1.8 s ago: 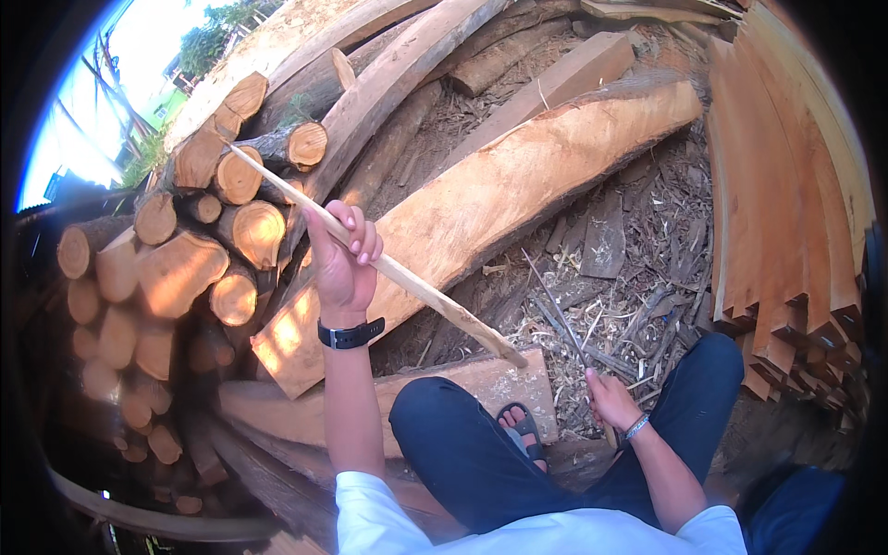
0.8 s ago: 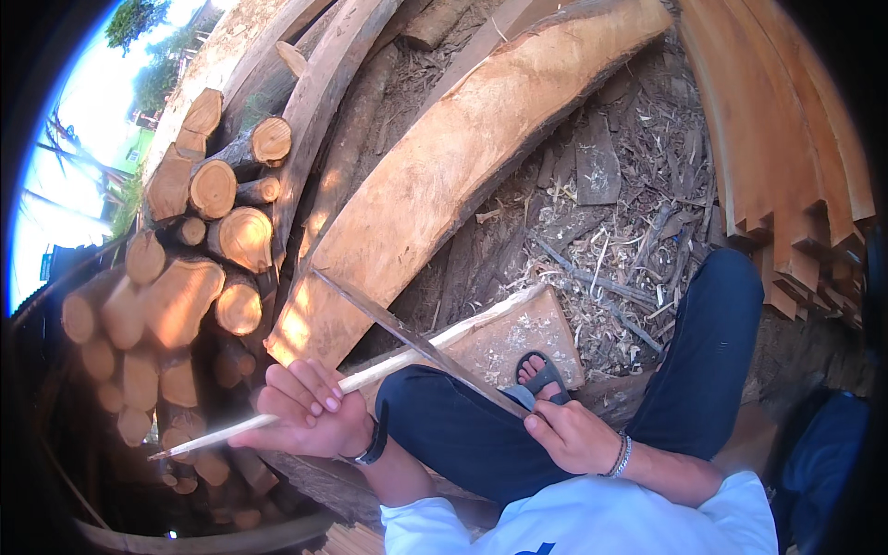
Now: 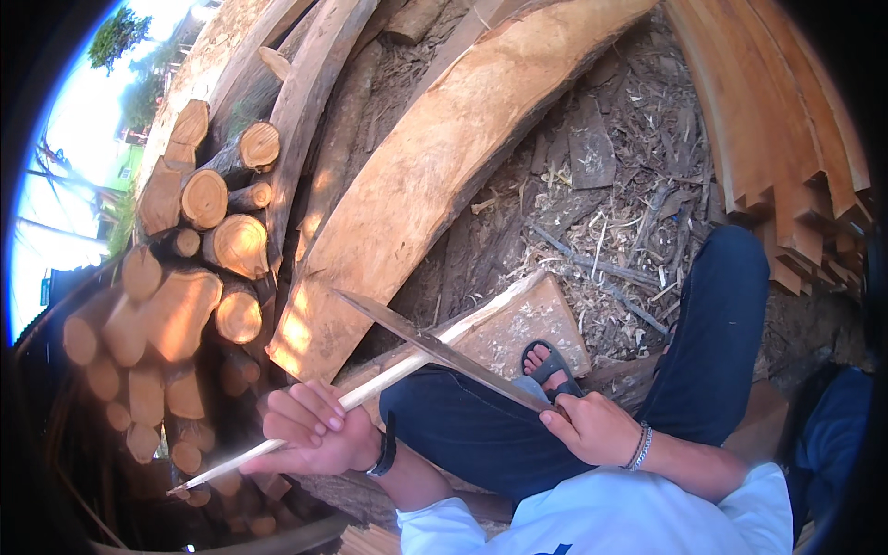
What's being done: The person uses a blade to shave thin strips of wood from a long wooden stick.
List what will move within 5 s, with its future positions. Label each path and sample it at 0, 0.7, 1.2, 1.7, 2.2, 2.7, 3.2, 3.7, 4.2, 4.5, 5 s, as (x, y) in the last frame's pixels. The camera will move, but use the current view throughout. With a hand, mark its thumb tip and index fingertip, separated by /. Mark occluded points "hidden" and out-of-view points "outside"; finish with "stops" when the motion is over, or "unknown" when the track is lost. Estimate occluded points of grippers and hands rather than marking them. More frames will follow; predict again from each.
long pale wooden stick: (366, 390) (376, 385) (376, 384) (379, 383) (382, 386) (383, 384) (384, 385) (382, 395) (389, 401) (393, 402) (367, 377)
machete with wooden handle: (472, 369) (483, 367) (483, 364) (490, 359) (503, 350) (500, 350) (495, 357) (476, 363) (497, 360) (511, 351) (498, 340)
left hand: (242, 471)/(313, 444) (243, 469)/(313, 443) (242, 470)/(313, 443) (243, 472)/(314, 444) (245, 474)/(317, 446) (247, 475)/(320, 447) (249, 480)/(321, 448) (255, 488)/(331, 456) (264, 505)/(337, 464) (266, 511)/(342, 469) (230, 464)/(323, 431)
right hand: (542, 420)/(567, 428) (552, 417)/(575, 426) (558, 409)/(577, 422) (559, 404)/(577, 418) (562, 394)/(580, 410) (565, 396)/(576, 409) (561, 400)/(577, 415) (553, 408)/(579, 418) (568, 402)/(588, 416) (573, 397)/(590, 411) (571, 395)/(584, 415)

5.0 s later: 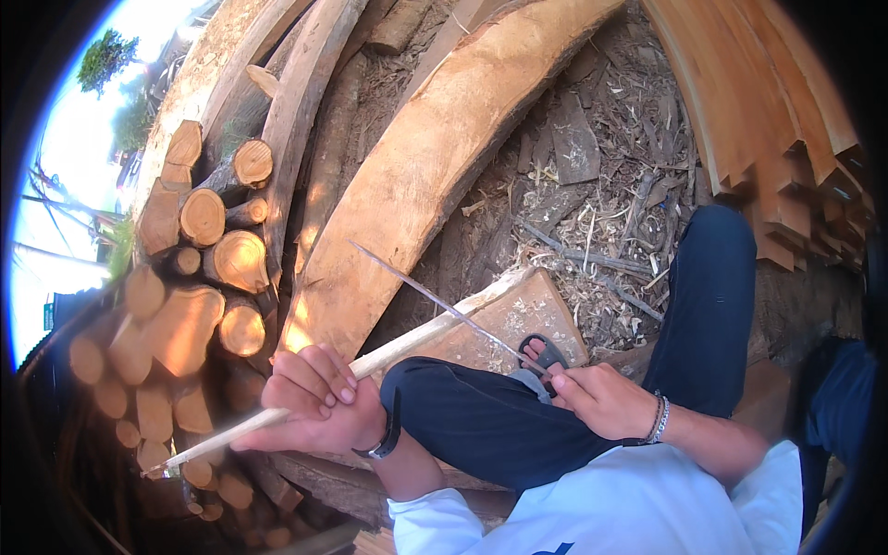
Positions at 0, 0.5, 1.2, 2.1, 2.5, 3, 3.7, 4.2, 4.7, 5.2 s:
long pale wooden stick: (358, 369) (355, 382) (434, 424) (402, 405) (399, 412) (402, 410) (402, 411) (400, 409) (378, 402) (377, 400)
machete with wooden handle: (486, 333) (485, 342) (479, 367) (464, 365) (455, 362) (462, 354) (451, 358) (462, 357) (471, 332) (474, 343)
left hand: (235, 453)/(319, 420) (226, 454)/(320, 427) (335, 542)/(397, 476) (355, 465)/(407, 406) (358, 465)/(410, 405) (361, 465)/(413, 406) (360, 466)/(412, 406) (356, 463)/(410, 403) (350, 441)/(406, 385) (350, 436)/(408, 382)
right hand: (559, 382)/(575, 401) (560, 387)/(576, 408) (557, 407)/(578, 424) (542, 413)/(561, 426) (541, 409)/(561, 424) (547, 407)/(567, 421) (539, 411)/(559, 425) (544, 405)/(566, 419) (548, 391)/(563, 412) (541, 393)/(561, 412)

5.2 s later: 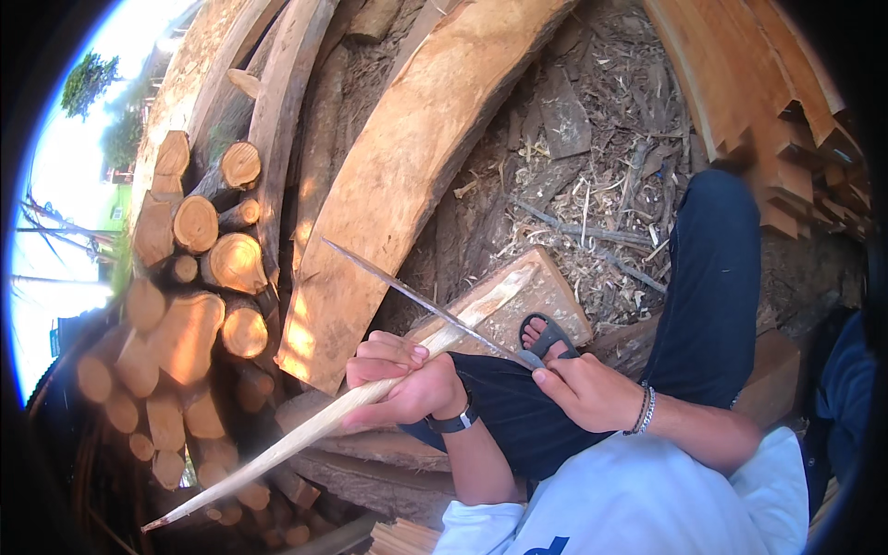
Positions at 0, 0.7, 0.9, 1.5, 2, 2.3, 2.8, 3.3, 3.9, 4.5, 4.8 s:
machete with wooden handle: (465, 327) (445, 325) (468, 320) (438, 319) (451, 317) (437, 322) (448, 313) (455, 303) (471, 324) (441, 318) (510, 310)
right hand: (536, 375)/(561, 394) (534, 376)/(559, 395) (539, 365)/(565, 389) (531, 370)/(561, 388) (537, 370)/(559, 389) (528, 372)/(555, 388) (538, 363)/(560, 380) (540, 357)/(560, 384) (539, 363)/(564, 386) (532, 367)/(561, 390) (559, 352)/(578, 380)

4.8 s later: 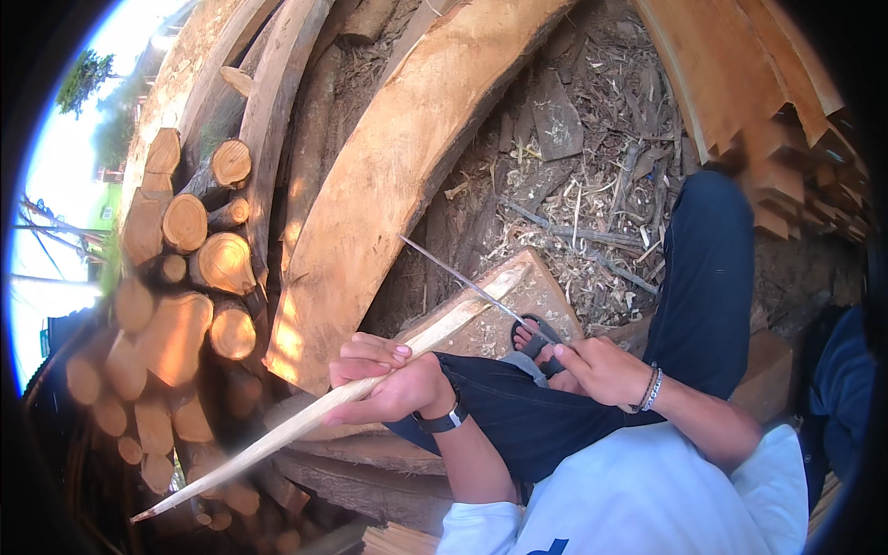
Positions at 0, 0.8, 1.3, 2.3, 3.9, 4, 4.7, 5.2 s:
machete with wooden handle: (505, 309) (487, 310) (464, 319) (478, 301) (499, 305) (493, 304) (470, 319) (517, 309)
right hand: (555, 352)/(574, 380) (542, 356)/(565, 380) (532, 361)/(552, 383) (545, 349)/(566, 379) (552, 346)/(573, 375) (553, 346)/(573, 376) (536, 360)/(557, 380) (561, 343)/(570, 378)

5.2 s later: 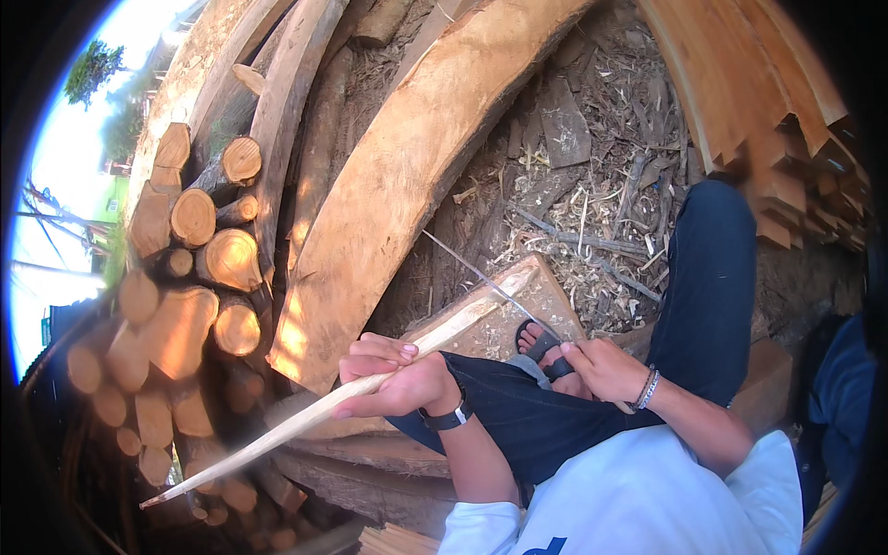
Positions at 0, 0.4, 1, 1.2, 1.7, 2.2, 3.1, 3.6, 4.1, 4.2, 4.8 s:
machete with wooden handle: (523, 309) (477, 309) (453, 306) (514, 314) (471, 307) (474, 292) (444, 311) (455, 312) (477, 317) (470, 316) (488, 311)
right hand: (566, 344)/(574, 379) (545, 355)/(562, 375) (540, 355)/(562, 380) (554, 349)/(572, 375) (538, 356)/(559, 380) (548, 346)/(564, 373) (532, 362)/(559, 383) (530, 362)/(558, 383) (535, 358)/(558, 377) (532, 361)/(557, 380) (543, 353)/(563, 374)

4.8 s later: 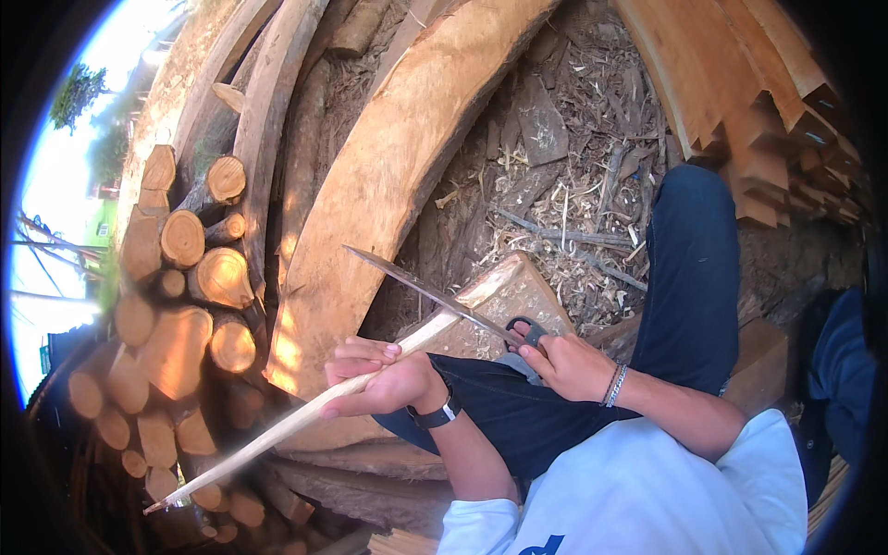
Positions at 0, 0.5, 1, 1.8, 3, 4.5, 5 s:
long pale wooden stick: (352, 384) (351, 384) (353, 379) (346, 378) (292, 204) (279, 231) (269, 249)
machete with wooden handle: (469, 314) (482, 313) (474, 315) (460, 328) (453, 256) (480, 263) (471, 277)
left hand: (315, 417)/(368, 371) (314, 415)/(369, 370) (314, 409)/(369, 365) (311, 410)/(366, 365) (270, 207)/(334, 214) (218, 233)/(284, 232) (219, 255)/(285, 246)
right hand: (525, 351)/(549, 370) (535, 344)/(548, 388) (535, 351)/(558, 369) (520, 372)/(543, 389) (509, 295)/(531, 332) (539, 280)/(548, 322) (515, 312)/(534, 341)

